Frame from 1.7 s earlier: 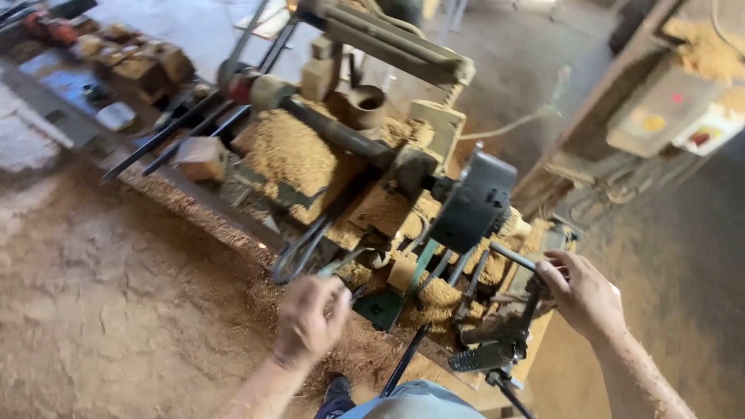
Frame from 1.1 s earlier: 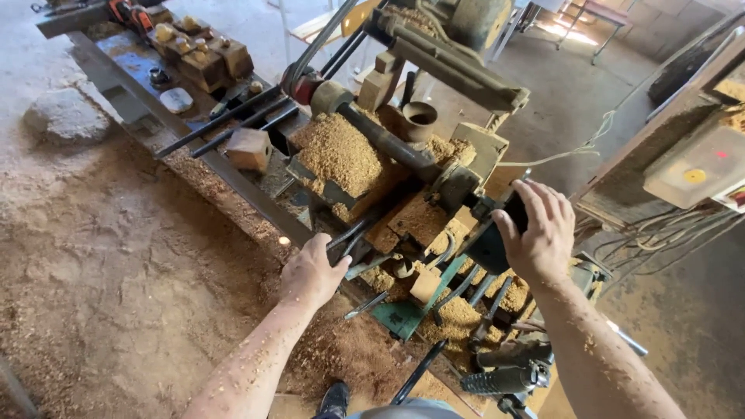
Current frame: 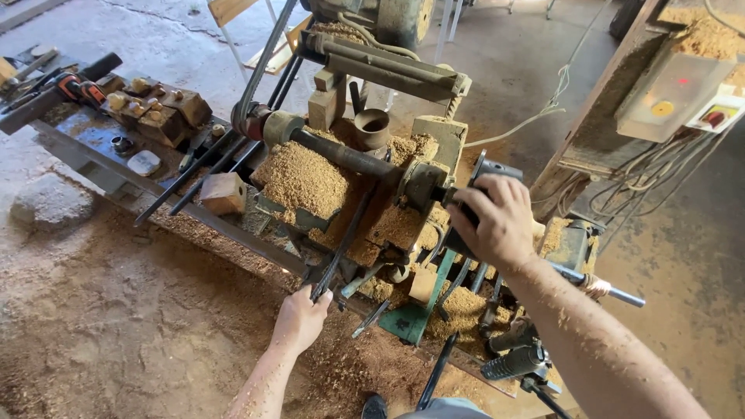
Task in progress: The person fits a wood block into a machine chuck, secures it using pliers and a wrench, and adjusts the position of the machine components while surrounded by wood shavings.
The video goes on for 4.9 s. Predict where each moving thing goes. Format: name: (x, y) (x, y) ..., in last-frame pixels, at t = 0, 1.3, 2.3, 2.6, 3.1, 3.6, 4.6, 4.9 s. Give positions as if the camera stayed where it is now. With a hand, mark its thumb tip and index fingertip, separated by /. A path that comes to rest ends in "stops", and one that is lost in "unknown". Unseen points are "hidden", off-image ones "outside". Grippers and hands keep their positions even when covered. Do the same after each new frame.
rebar rod with looped handle: (341, 250) (343, 247) (341, 249) (344, 249) (342, 245) (338, 245) (336, 245) (326, 245)
right hand: (450, 207)/(459, 193) (500, 133)/(482, 151) (531, 128)/(498, 146) (497, 179)/(476, 170) (523, 125)/(486, 149) (511, 133)/(486, 146) (508, 138)/(490, 149) (512, 162)/(490, 158)

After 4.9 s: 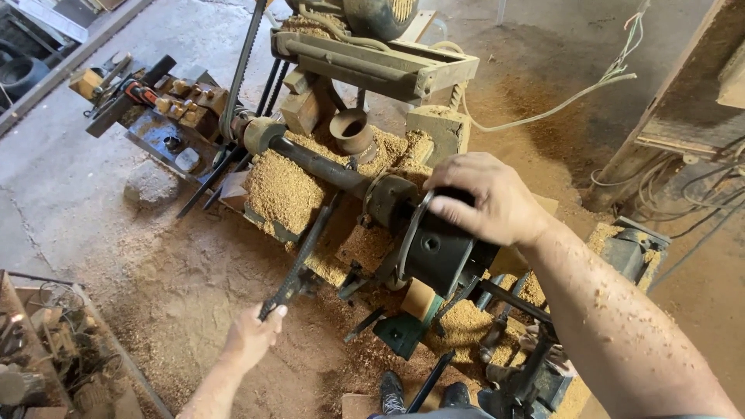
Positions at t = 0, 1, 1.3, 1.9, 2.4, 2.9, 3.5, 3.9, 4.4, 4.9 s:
round black lathe chuck: (440, 244) (415, 271) (432, 261) (455, 237) (429, 246) (421, 247) stops
small turned wood piece: hidden hidden hidden hidden (496, 270) (524, 267) stops
left hand: (282, 313)/(278, 327) (373, 295)/(354, 271) (431, 235)/(417, 228) (427, 232)/(416, 233) (415, 237)/(407, 237) (412, 237)/(402, 234) (408, 238)/(400, 239) (411, 238)/(408, 231) (408, 238)/(403, 224) (409, 239)/(403, 222)
right hand: (434, 206)/(426, 191) (404, 230)/(398, 216) (406, 218)/(396, 203) (513, 210)/(511, 216) (481, 236)/(491, 237) (527, 238)/(520, 243) (539, 238)/(528, 242) (467, 238)/(470, 242) (551, 242)/(535, 246) (537, 239)/(519, 238)

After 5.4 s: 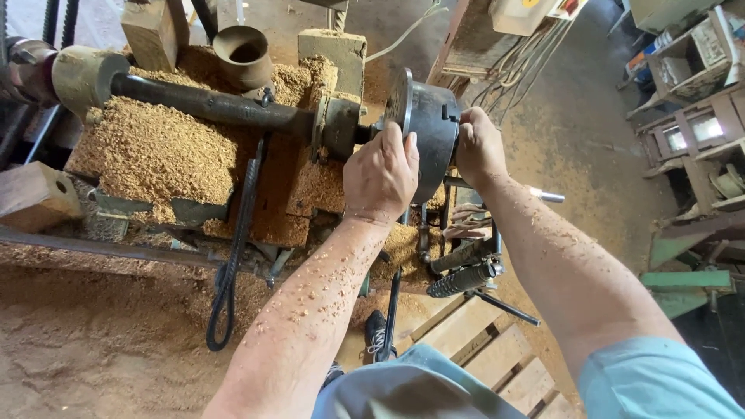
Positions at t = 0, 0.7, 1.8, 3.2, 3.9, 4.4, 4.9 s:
round black lathe chuck: (425, 137) (435, 139) (443, 128) stops
small turned wood piece: (464, 157) (474, 151) (467, 148) (471, 152) (464, 155) (476, 154) (476, 147)
right hand: (466, 129)/(452, 125) (477, 114)/(452, 129) (459, 175)/(458, 159) (477, 129)/(447, 155) (478, 126)/(446, 148) (485, 134)/(457, 151) (494, 130)/(470, 157)

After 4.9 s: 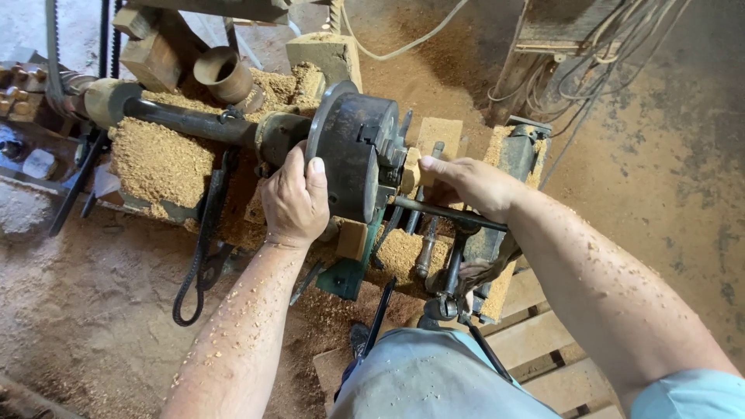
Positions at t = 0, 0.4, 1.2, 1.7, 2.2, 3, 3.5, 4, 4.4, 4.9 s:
small turned wood piece: (412, 171) (413, 170) (417, 173) (420, 172) (421, 172) (419, 171) (447, 149) (453, 142) (464, 136) (468, 134)
left hand: (315, 162)/(312, 143) (311, 162)/(311, 144) (312, 162)/(309, 144) (313, 162)/(312, 143) (315, 161)/(312, 145) (315, 161)/(312, 144) (314, 162)/(311, 144) (315, 164)/(310, 145) (314, 165)/(303, 148) (362, 296)/(358, 273)
right hand: (421, 155)/(417, 180) (419, 158)/(422, 186) (419, 191)/(429, 178) (424, 190)/(434, 175) (430, 187)/(438, 165) (430, 184)/(437, 165) (456, 160)/(463, 136) (477, 128)/(466, 130) (483, 133)/(483, 122) (484, 133)/(489, 122)

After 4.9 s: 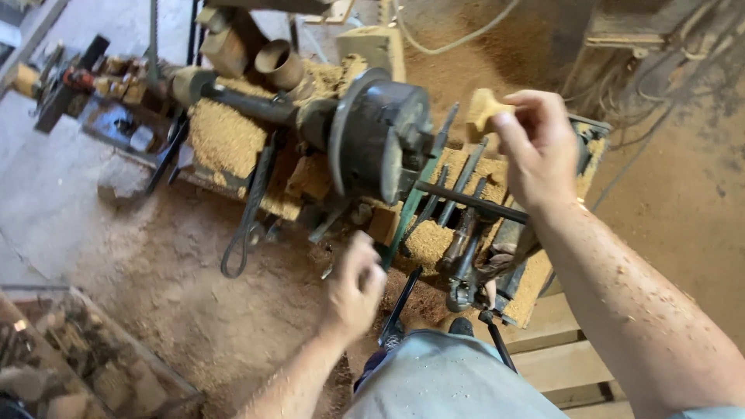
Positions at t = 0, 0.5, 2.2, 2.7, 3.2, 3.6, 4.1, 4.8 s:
small turned wood piece: (485, 114) hidden (243, 188) (249, 185) (249, 185) hidden hidden hidden
square wood block with hole: (383, 225) (383, 225) (383, 225) (383, 225) (383, 225) (383, 225) (383, 225) (395, 270)
left hand: (375, 266)/(374, 245) (369, 332)/(370, 326) (239, 185)/(247, 191) (253, 202)/(255, 196) (314, 364)/(310, 363) (292, 332)/(296, 329) (364, 273)/(345, 245) (390, 302)/(382, 270)
right hand: (501, 113)/(508, 103) (423, 229)/(418, 213) unknown

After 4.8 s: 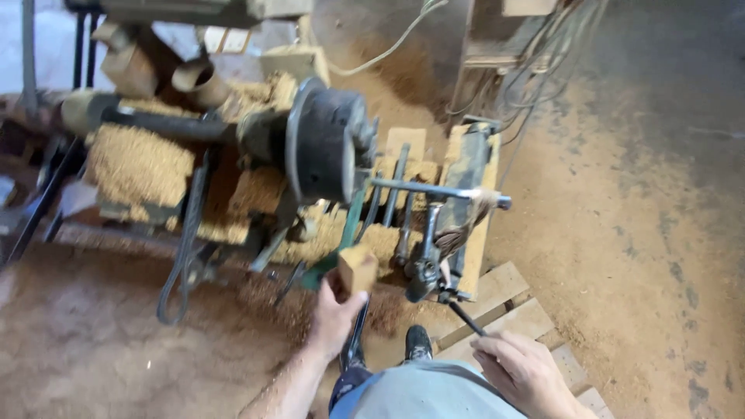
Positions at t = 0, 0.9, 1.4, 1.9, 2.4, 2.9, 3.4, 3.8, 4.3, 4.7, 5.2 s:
square wood block with hole: (357, 269) (321, 349) (302, 359) (328, 352) (421, 176) (409, 158) stops
left hand: (364, 294)/(347, 269) (273, 398)/(246, 332) (248, 410)/(230, 375) outside/(273, 357) (290, 398)/(309, 361) (316, 378)/(328, 351) (318, 361)/(331, 336) (308, 350)/(322, 329) (301, 339)/(319, 321) (306, 336)/(322, 318) (332, 326)/(342, 308)
right hand: (477, 355)/(475, 345) (311, 391)/(315, 317) (301, 396)/(311, 335) (310, 403)/(318, 327) (408, 207)/(433, 161) (402, 175)/(412, 140) (399, 175)/(409, 140) (404, 174)/(412, 139) (403, 177)/(407, 142) (400, 172)/(405, 141) (401, 141)/(402, 151)

